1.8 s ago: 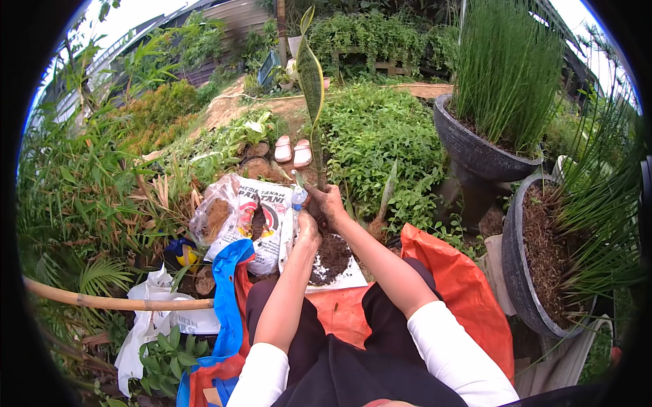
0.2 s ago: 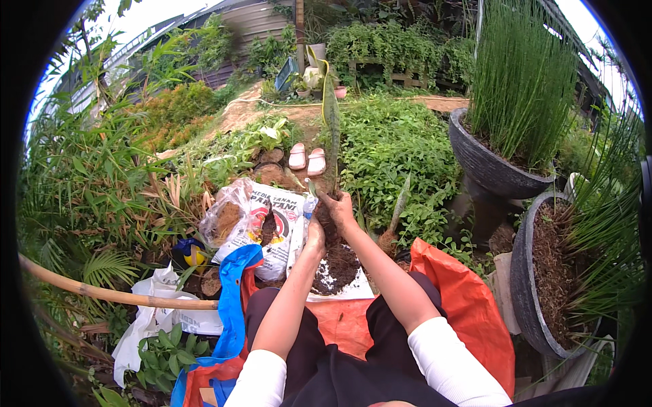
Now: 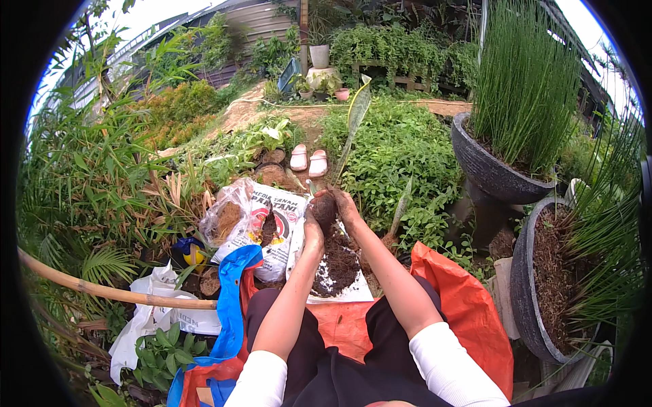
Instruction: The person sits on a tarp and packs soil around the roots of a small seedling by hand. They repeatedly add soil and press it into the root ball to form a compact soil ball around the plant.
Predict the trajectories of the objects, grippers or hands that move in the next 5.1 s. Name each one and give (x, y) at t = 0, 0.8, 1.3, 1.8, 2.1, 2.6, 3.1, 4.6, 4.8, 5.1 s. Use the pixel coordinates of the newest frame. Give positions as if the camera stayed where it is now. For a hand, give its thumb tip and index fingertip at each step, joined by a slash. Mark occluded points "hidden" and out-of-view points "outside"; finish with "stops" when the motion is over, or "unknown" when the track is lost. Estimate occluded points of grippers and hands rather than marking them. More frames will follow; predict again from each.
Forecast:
snake plant seedling with soil root ball: (324, 209) (328, 211) (332, 212) (322, 215) (323, 217) (322, 216) (342, 217) (340, 218) (338, 218) (339, 209)
left hand: (309, 205)/(324, 201) (314, 211)/(317, 203) (315, 212)/(319, 205) (307, 209)/(319, 200) (309, 210)/(324, 205) (308, 206)/(322, 201) (312, 215)/(306, 205) (349, 223)/(345, 226) (352, 223)/(345, 224) (350, 220)/(346, 220)
right hand: (330, 186)/(322, 195) (342, 181)/(344, 184) (333, 195)/(334, 181) (319, 194)/(313, 205) (317, 200)/(315, 204) (316, 198)/(318, 200) (337, 198)/(337, 203) (329, 200)/(338, 201) (325, 200)/(336, 203) (325, 201)/(331, 201)

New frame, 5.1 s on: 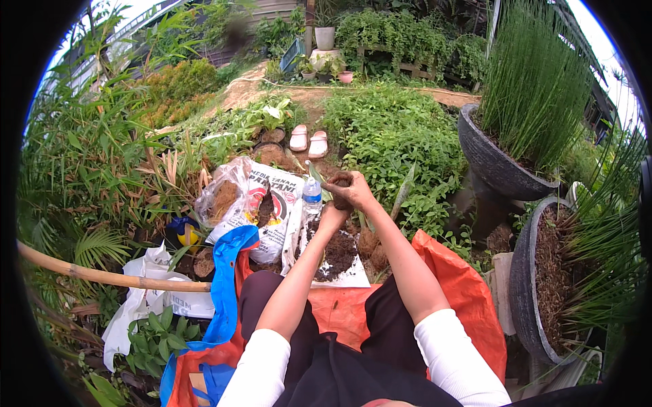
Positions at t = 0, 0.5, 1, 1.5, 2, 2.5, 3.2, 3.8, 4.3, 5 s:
left hand: (352, 204)/(347, 203) (344, 201)/(340, 199) (345, 202)/(339, 197) (347, 202)/(337, 192) (347, 205)/(338, 198) (350, 206)/(343, 195) (350, 207)/(343, 195) (350, 206)/(337, 187) (347, 208)/(338, 194) (351, 211)/(338, 187)
right hand: (328, 183)/(334, 183) (322, 185)/(329, 176) (325, 177)/(327, 175) (331, 172)/(332, 173) (336, 175)/(338, 181) (333, 174)/(332, 186) (341, 169)/(335, 182) (334, 170)/(331, 182) (328, 178)/(331, 188) (331, 175)/(329, 184)

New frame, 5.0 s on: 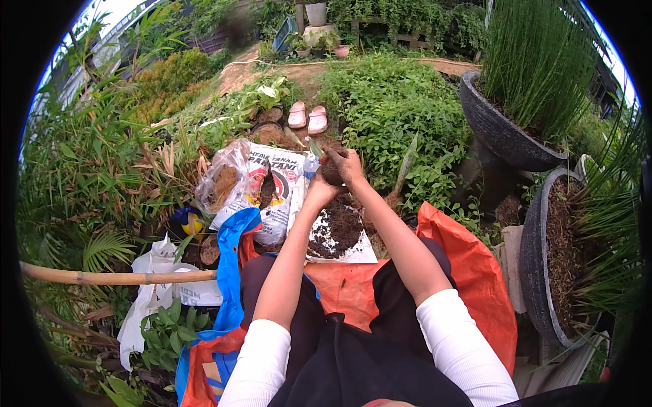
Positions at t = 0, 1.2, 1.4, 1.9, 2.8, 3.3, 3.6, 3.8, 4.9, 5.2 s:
snake plant seedling with soil root ball: (332, 169) (326, 164) (327, 168) (301, 174) (311, 168) (293, 169) (291, 168) stops
left hand: (347, 186)/(332, 163) (336, 169)/(330, 160) (336, 171)/(333, 163) (321, 176)/(311, 168) (321, 172)/(309, 166) (313, 165)/(300, 160) (307, 166)/(294, 161) stops
right hand: (323, 150)/(322, 160) (315, 160)/(315, 157) (332, 151)/(328, 152) (338, 223)/(339, 215) (343, 213)/(341, 207) (306, 242)/(302, 232) (303, 245)/(299, 237) (321, 259)/(312, 255) (315, 243)/(312, 237) (340, 261)/(328, 256)

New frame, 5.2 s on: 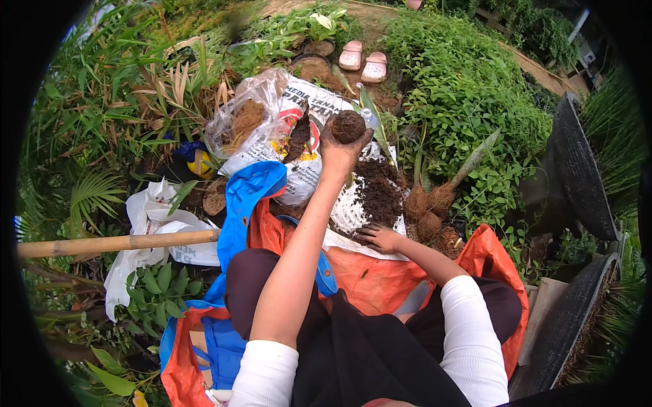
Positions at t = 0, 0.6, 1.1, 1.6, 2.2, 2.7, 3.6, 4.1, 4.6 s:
snake plant seedling with soil root ball: (347, 127) (349, 128) (347, 129) (344, 129) (345, 127) (358, 135) (368, 142) (371, 145) (363, 145)
handful of dark soil: hidden (357, 228) (355, 230) (367, 234) (380, 196) (421, 145) (415, 143) stops
left hand: (372, 132)/(352, 119) (373, 132)/(354, 121) (374, 133)/(353, 120) (367, 135)/(347, 122) (368, 133)/(347, 119) (377, 145)/(357, 128) (390, 154)/(377, 137) (394, 157)/(382, 141) (384, 156)/(371, 142)
right hand: (368, 244)/(356, 234) (361, 228)/(353, 223) (354, 242)/(344, 233) (372, 241)/(359, 235) (388, 182)/(379, 181) (417, 123)/(408, 125) (421, 119)/(420, 129) (427, 123)/(415, 122) (416, 123)/(411, 123)

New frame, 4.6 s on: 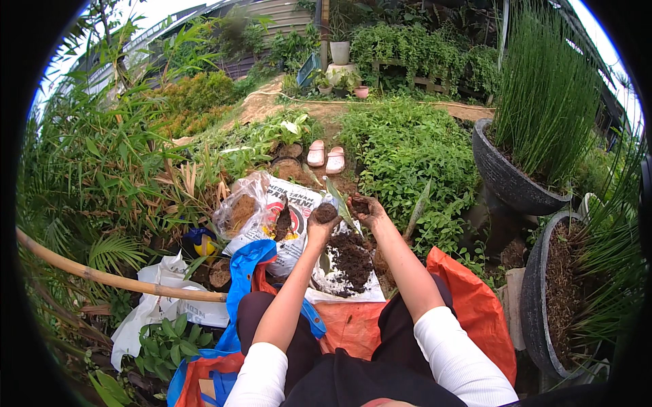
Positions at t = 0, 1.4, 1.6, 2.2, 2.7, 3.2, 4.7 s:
snake plant seedling with soil root ball: (325, 213) (333, 215) (325, 217) (337, 216) (336, 212) (352, 213) (345, 215)
handful of dark soil: (360, 206) (368, 207) (361, 208) (349, 194) (341, 197) hidden hidden
left hand: (339, 217)/(330, 210) (345, 220)/(330, 209) (343, 221)/(328, 210) (351, 224)/(345, 216) (349, 227)/(340, 214) (362, 228)/(346, 212) (361, 225)/(353, 219)
right hand: (360, 193)/(356, 193) (369, 185)/(370, 196) (367, 185)/(365, 195) (342, 195)/(341, 189) (338, 196)/(337, 199) (357, 190)/(354, 194) (343, 199)/(344, 203)

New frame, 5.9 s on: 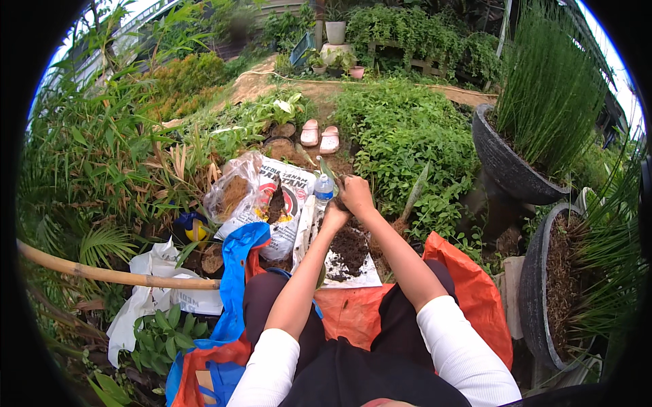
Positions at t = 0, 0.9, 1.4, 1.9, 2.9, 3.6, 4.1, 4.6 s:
left hand: (357, 208)/(348, 198) (353, 206)/(340, 192) (350, 209)/(334, 193) (352, 201)/(345, 188) (350, 207)/(340, 192) (355, 210)/(347, 193) stops
right hand: (340, 181)/(345, 183) (340, 177)/(344, 180) (338, 178)/(333, 177) (333, 184)/(329, 180) (328, 187)/(328, 182) (337, 179)/(334, 186) (333, 182)/(340, 193) (334, 181)/(337, 187)

